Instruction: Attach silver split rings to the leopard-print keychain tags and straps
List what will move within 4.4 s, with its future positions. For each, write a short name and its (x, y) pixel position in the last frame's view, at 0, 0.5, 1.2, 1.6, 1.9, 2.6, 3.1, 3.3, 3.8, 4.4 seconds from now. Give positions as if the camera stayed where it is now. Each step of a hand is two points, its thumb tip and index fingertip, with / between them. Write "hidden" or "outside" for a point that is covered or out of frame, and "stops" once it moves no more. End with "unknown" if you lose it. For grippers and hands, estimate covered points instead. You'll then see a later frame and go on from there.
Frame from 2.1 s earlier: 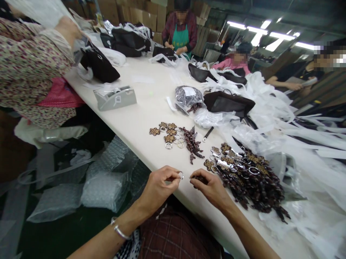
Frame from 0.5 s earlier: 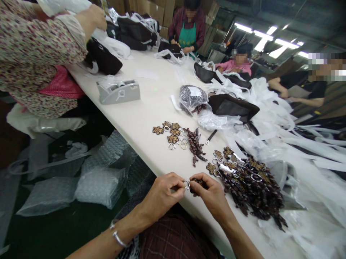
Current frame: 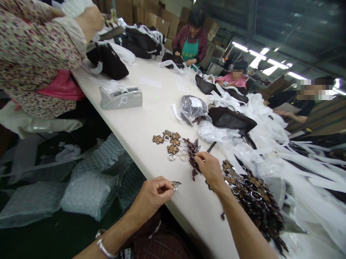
silver split ring: (175, 186) (172, 185) (184, 194) (186, 199) (216, 201) hidden hidden hidden hidden hidden
leopard-print keychain tag: (177, 183) (171, 181) (183, 191) (184, 194) (202, 204) hidden hidden hidden hidden hidden
dark brown knotted strap: hidden (194, 159) (198, 204) (218, 215) (234, 224) hidden hidden hidden hidden hidden
leopard-print keychain tag: (173, 149) (173, 149) (173, 149) (173, 149) (173, 149) (176, 157) (180, 164) (185, 179) (191, 190) (196, 195)
silver split ring: (171, 157) (171, 157) (171, 157) (171, 157) (171, 157) (171, 157) (171, 157) (171, 157) (172, 159) (189, 180)
left hand: (173, 191)/(175, 195) (170, 188)/(173, 192) (182, 198)/(186, 200) (184, 204)/(186, 207) (188, 202)/(192, 196) (175, 150)/(178, 146) (184, 160)/(183, 160) (191, 177)/(189, 172) (173, 162)/(173, 159) (193, 180)/(185, 178)
right hand: (197, 156)/(195, 156) (194, 153)/(191, 147) (189, 199)/(184, 197) (194, 203)/(185, 197) (221, 198)/(217, 197) (193, 174)/(190, 174) (191, 170)/(188, 167) (191, 173)/(187, 174) (195, 181)/(191, 178) (196, 184)/(190, 188)

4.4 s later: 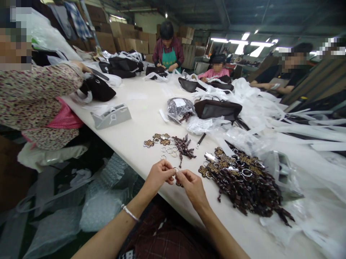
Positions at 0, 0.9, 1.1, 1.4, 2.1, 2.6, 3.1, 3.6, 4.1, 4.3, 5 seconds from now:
leopard-print keychain tag: (180, 181) (179, 176) (179, 176) (179, 176) (178, 178) (176, 177) (176, 192) (170, 193) (166, 188) (166, 189) (168, 179)
silver split ring: (176, 170) (177, 186) (176, 179) (175, 194) (167, 187) (165, 182) (173, 180) (171, 180) (167, 179) stops
left hand: (177, 169)/(171, 170) (177, 185)/(180, 185) (175, 181)/(175, 183) (176, 192)/(176, 194) (167, 188)/(166, 190) (164, 183)/(162, 189) (171, 183)/(172, 185) (169, 184)/(171, 186) (165, 183)/(167, 186) stops
right hand: (179, 171)/(177, 177) (178, 183)/(180, 192) (179, 178)/(180, 186) (176, 194)/(177, 199) (181, 177)/(185, 177) (175, 173)/(176, 172) (178, 180)/(179, 180) (173, 184)/(176, 184) (169, 181)/(173, 181) (168, 181)/(173, 182) (175, 173)/(177, 174)

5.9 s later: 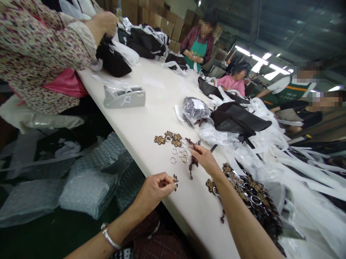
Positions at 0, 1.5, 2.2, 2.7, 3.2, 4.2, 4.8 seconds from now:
leopard-print keychain tag: (175, 181) (181, 184) (197, 203) (214, 221) (207, 216) (206, 236) hidden
silver split ring: (176, 183) (175, 182) (193, 200) (211, 219) (207, 221) (207, 226) hidden
dark brown knotted strap: (192, 150) hidden hidden (219, 248) (227, 244) (213, 257) hidden

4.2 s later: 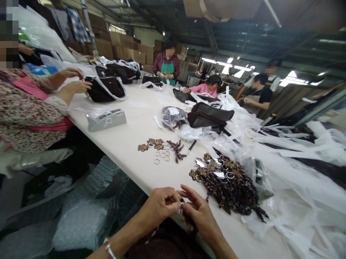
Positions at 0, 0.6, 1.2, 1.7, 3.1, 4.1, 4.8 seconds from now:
silver split ring: (157, 161) (157, 161) (156, 160) (158, 156) (177, 180) (170, 188) (150, 172)
left hand: (179, 205)/(180, 209) (156, 176)/(159, 179) (155, 164)/(156, 166) (155, 160)/(156, 164) (177, 184)/(174, 187) (166, 185)/(169, 188) (149, 176)/(152, 175)

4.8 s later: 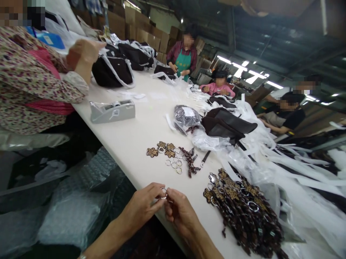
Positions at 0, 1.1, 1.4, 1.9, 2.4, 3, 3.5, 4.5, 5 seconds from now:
silver split ring: (164, 193) (142, 175) (144, 177) (147, 180) (158, 195) (202, 235) (219, 256) (197, 237) (186, 228)
leopard-print keychain tag: (170, 153) (170, 153) (170, 153) (174, 162) (180, 172) (213, 231) outside (208, 251) hidden
left hand: (162, 199)/(166, 198) (140, 179)/(140, 184) (144, 179)/(145, 183) (146, 182)/(148, 182) (156, 196)/(158, 198) (202, 239)/(200, 246) outside (195, 243)/(196, 250) (184, 235)/(186, 238)
right hand: (168, 189)/(167, 198) (170, 147)/(166, 142) (168, 150)/(168, 148) (166, 154)/(165, 149) (177, 168)/(178, 168) (216, 222)/(209, 211) outside/(224, 258) (204, 242)/(201, 240) (197, 236)/(185, 234)

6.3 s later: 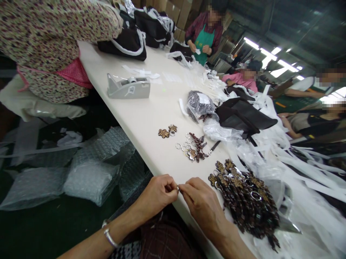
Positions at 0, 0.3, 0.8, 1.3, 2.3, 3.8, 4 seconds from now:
silver split ring: (178, 189) (180, 188) (178, 178) (175, 177) (200, 191) (250, 204) hidden
leopard-print keychain tag: hidden hidden (176, 175) (178, 177) (197, 184) (238, 207) hidden
dark brown knotted strap: hidden hidden hidden (193, 137) (219, 200) (256, 226) hidden
left hand: (175, 191)/(177, 195) (176, 191)/(178, 196) (176, 183)/(176, 188) (174, 182)/(174, 185) (197, 192)/(196, 196) (213, 197)/(212, 194) (187, 170)/(189, 171)
right hand: (183, 189)/(180, 193) (183, 188)/(181, 193) (206, 149)/(203, 149) (195, 138)/(193, 137) (207, 195)/(202, 194) (252, 210)/(246, 209) (270, 200)/(268, 196)

